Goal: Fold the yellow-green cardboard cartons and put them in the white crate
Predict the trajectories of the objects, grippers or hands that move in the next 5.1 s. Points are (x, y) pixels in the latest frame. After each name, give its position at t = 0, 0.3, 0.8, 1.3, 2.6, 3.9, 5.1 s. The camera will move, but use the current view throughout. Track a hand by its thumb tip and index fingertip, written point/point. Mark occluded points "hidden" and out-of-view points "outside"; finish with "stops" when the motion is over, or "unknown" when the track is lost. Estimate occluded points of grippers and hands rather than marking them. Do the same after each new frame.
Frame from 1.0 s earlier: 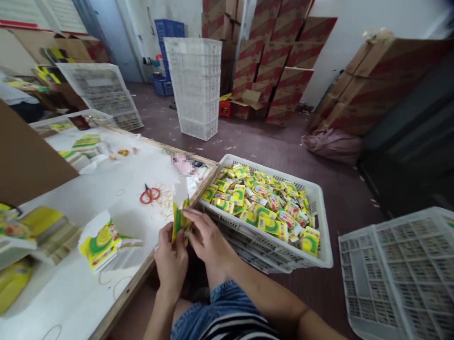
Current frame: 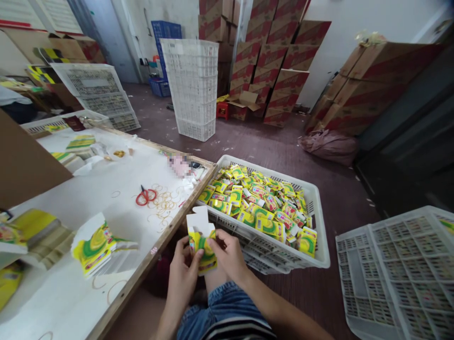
yellow-green carton: (202, 246) (207, 254) (214, 268) (218, 263) (265, 222) hidden hidden
yellow-green carton: hidden hidden hidden hidden hidden (117, 256) (172, 250)
left hand: (204, 250)/(195, 240) (205, 259)/(197, 235) (212, 264)/(207, 240) (217, 259)/(213, 238) (131, 258)/(113, 246) (102, 276)/(101, 267) (173, 257)/(171, 240)
right hand: (206, 240)/(208, 242) (211, 244)/(209, 235) (219, 240)/(211, 235) (218, 250)/(217, 238) (264, 224)/(263, 222) (129, 245)/(136, 247) (178, 253)/(182, 255)

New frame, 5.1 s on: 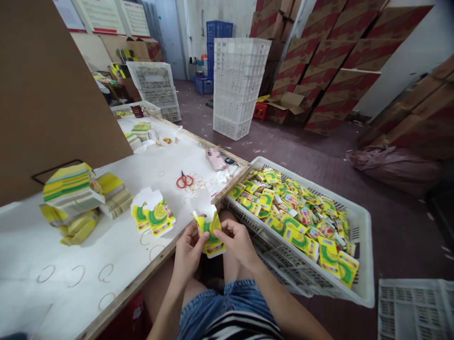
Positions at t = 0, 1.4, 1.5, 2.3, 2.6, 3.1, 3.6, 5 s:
yellow-green carton: (209, 227) (224, 258) (225, 252) (236, 256) (295, 206) hidden hidden hidden
yellow-green carton: (160, 214) (160, 214) (160, 214) (160, 214) (160, 214) (165, 209) (199, 218) (231, 238)
left hand: (210, 232)/(207, 219) (220, 255)/(216, 234) (221, 253)/(215, 226) (233, 246)/(230, 228) (221, 229)/(215, 211) (175, 218)/(167, 213) (190, 236)/(189, 225) (227, 232)/(222, 222)
right hand: (213, 231)/(215, 234) (227, 235)/(227, 243) (229, 234)/(226, 236) (234, 236)/(233, 231) (295, 216)/(292, 220) (242, 217)/(240, 219) (225, 215)/(212, 224) (234, 231)/(235, 234)

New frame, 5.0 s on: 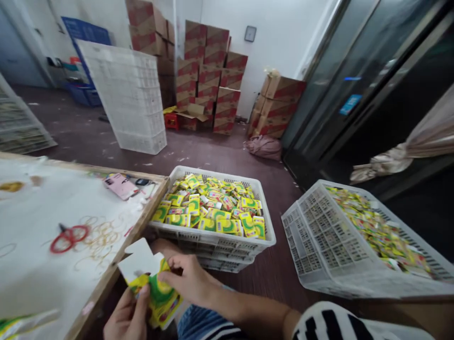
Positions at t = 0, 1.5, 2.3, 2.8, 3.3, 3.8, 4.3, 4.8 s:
yellow-green carton: (155, 288) (180, 293) hidden hidden hidden hidden hidden hidden
left hand: (147, 284)/(145, 272) (174, 288)/(169, 268) outside unknown
right hand: (157, 277)/(161, 278) (176, 278)/(173, 268) (227, 203)/(229, 198) (179, 237)/(173, 238) (154, 269)/(148, 271) (146, 285)/(142, 288) (142, 302)/(138, 304) (132, 314)/(130, 318)

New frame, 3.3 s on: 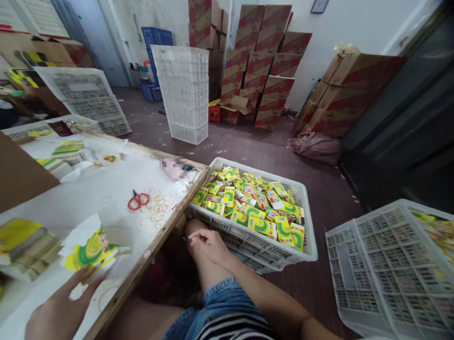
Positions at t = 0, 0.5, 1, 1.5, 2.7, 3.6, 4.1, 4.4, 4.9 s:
yellow-green carton: (89, 248) (83, 249) (79, 257) (84, 258) (148, 275) (159, 288) (175, 264) (179, 287) (187, 318)
left hand: (101, 269)/(92, 270) (114, 262)/(103, 254) (115, 259)/(101, 253) (109, 266)/(107, 261) (158, 271)/(163, 262) (167, 272)/(181, 264) (177, 261)/(166, 243) (176, 277)/(171, 249) (186, 285)/(183, 252)
right hand: (193, 239)/(188, 239) (187, 249)/(183, 251) (183, 261)/(180, 262) (176, 267)/(173, 269) (166, 257)/(171, 250) (176, 259)/(176, 258) (183, 250)/(184, 239) (187, 261)/(182, 260) (198, 263)/(187, 257)

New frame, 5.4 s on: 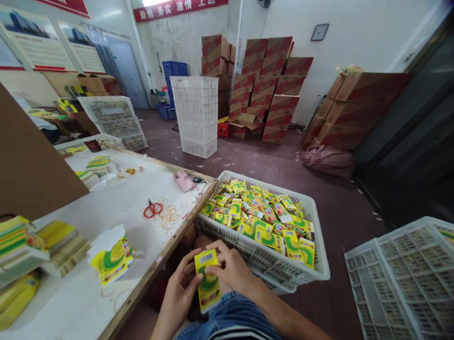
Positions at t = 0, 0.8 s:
yellow-green carton: (208, 280) (253, 195)
left hand: (205, 274)/(203, 250) (210, 254)/(201, 238)
right hand: (208, 270)/(205, 252) (253, 199)/(252, 198)

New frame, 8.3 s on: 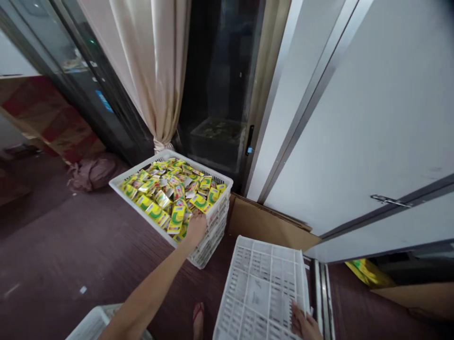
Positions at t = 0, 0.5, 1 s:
white crate full of cartons: (172, 196) (180, 204) (180, 204)
empty white plastic crate: (264, 293) (217, 318) outside
left hand: (210, 221)/(208, 214) (186, 316)/(186, 295) outside

